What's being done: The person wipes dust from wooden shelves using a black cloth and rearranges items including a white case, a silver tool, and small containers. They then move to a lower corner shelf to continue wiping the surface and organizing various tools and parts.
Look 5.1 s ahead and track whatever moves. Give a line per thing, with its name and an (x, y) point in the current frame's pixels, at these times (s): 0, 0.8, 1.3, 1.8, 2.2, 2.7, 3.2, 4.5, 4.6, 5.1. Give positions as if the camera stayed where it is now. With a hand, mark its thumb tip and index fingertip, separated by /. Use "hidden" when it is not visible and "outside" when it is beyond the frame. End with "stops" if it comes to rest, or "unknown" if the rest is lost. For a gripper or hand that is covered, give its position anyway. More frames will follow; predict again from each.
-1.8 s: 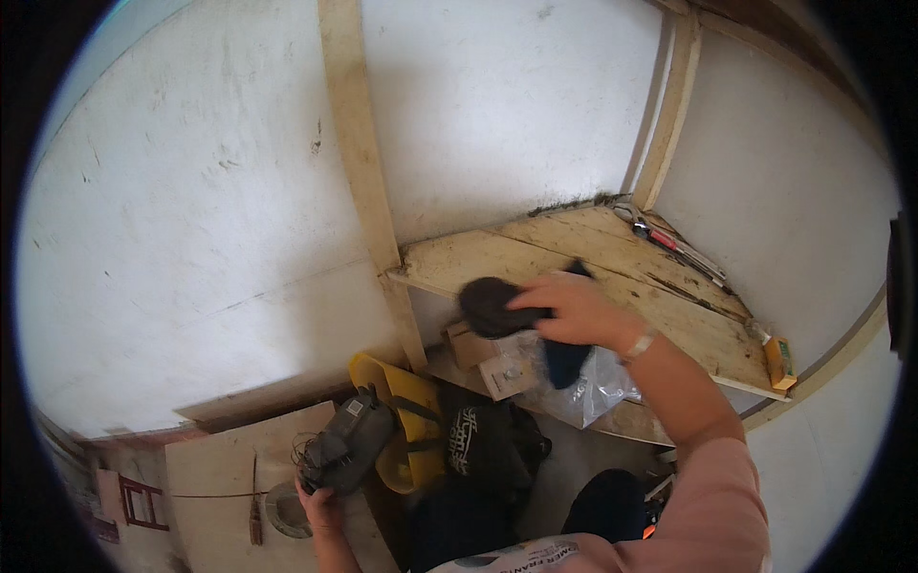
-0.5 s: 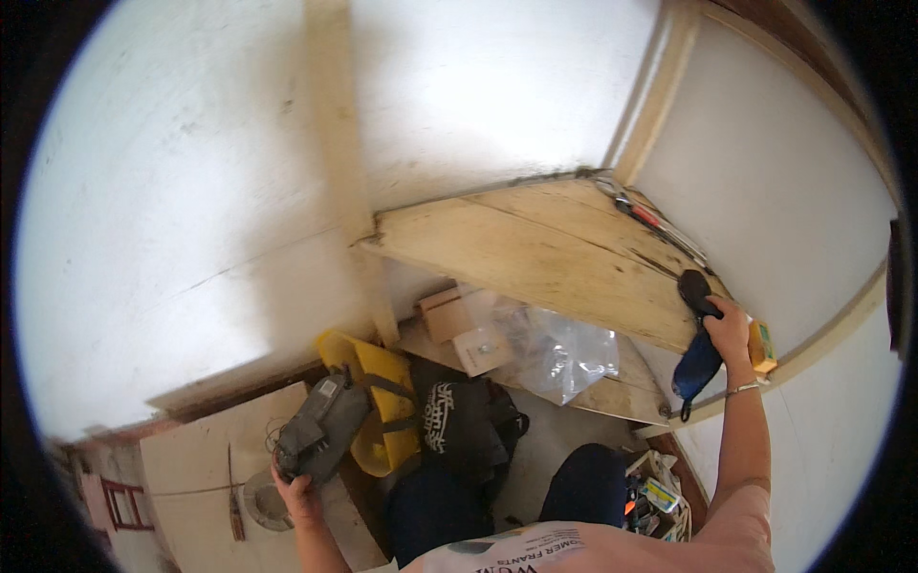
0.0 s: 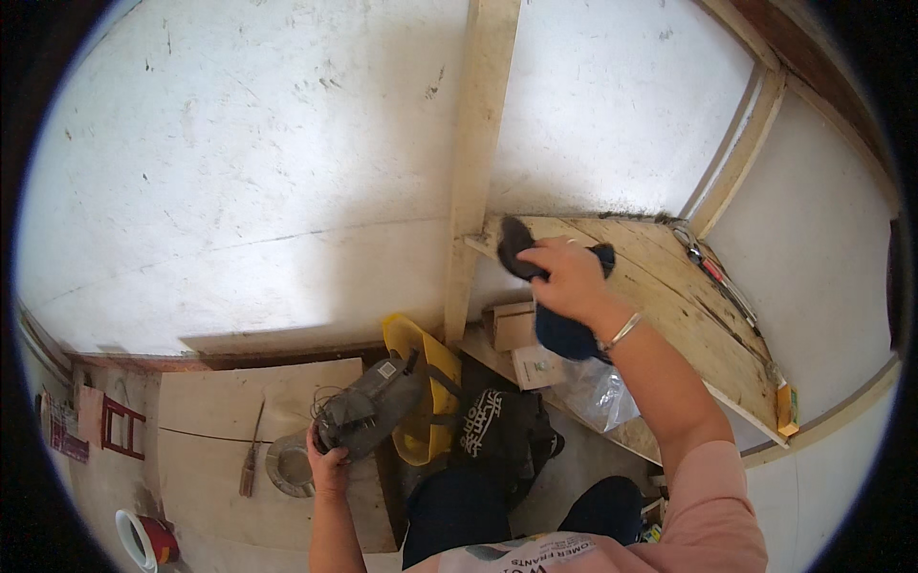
black and blue cloth: (552, 291) (471, 289) (463, 336) (711, 380) (714, 389) (711, 389) (711, 390) (737, 392) (741, 389) (732, 390)
black router with antennas and cable: (370, 407) (372, 408) (373, 406) (371, 392) (565, 255) (587, 225) stops
left hand: (342, 453)/(322, 418) (346, 451)/(323, 419) (344, 450)/(323, 417) (329, 449)/(317, 406) (469, 283)/(464, 223) (531, 217)/(523, 197) (536, 201)/(516, 192) (685, 428)/(686, 400) (700, 427)/(700, 402) (637, 462)/(636, 435)
right hand: (538, 280)/(526, 258) (471, 285)/(453, 261) (479, 352)/(461, 337) (742, 404)/(748, 377) (749, 389)/(756, 365) (746, 391)/(755, 366) (749, 388)/(756, 364) (759, 389)/(765, 363) stops

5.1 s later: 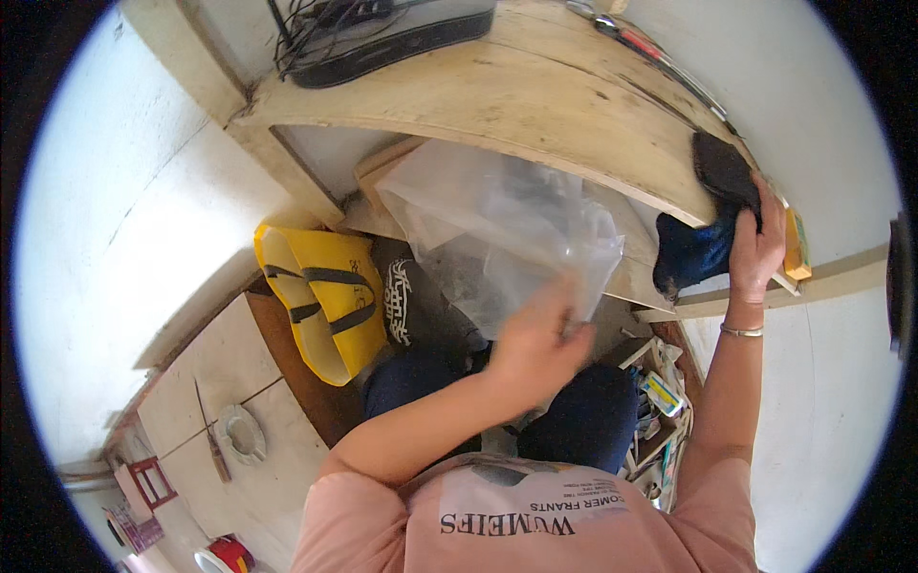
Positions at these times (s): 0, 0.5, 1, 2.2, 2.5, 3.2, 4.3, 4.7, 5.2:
black and blue cloth: (711, 208) (701, 208) (692, 204) (644, 276) stops
clear plastic bag of fittings: (502, 236) (463, 233) (490, 220) stops
paint roller with orange handle: (658, 393) (658, 393) (658, 393) (658, 393) (658, 393) (650, 387) (684, 414) (796, 459) (838, 472)
teal soldering iron with black cord: hidden hidden hidden (633, 414) (633, 414) (627, 405) (717, 434) (756, 444) (807, 443)
left hand: (584, 332)/(574, 292) (375, 289)/(357, 260) (453, 249)/(443, 196) (542, 126)/(526, 71) (526, 116)/(519, 68) (524, 113)/(521, 68) (522, 117)/(518, 69) (514, 118)/(521, 76) (530, 121)/(526, 80)
right hand: (752, 213)/(755, 177) (745, 210)/(751, 177) (734, 215)/(744, 184) (649, 430)/(661, 414) (657, 401)/(663, 389) (620, 425)/(626, 422) (654, 442)/(662, 439) (732, 457)/(739, 450) (781, 455)/(790, 445)

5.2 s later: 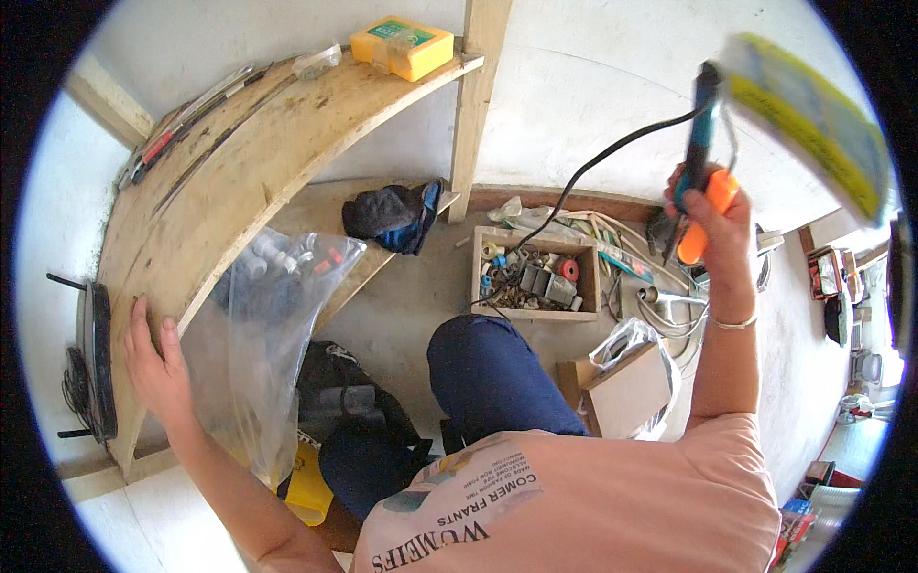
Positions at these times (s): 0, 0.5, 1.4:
paint roller with orange handle: (782, 143) (572, 240) (735, 159)
teal soldering iron with black cord: (696, 150) (556, 276) (671, 211)
dark metal bracket: (536, 279) (536, 279) (576, 201)
right hand: (684, 191)/(684, 167) (557, 299)/(560, 281) (656, 255)/(642, 219)

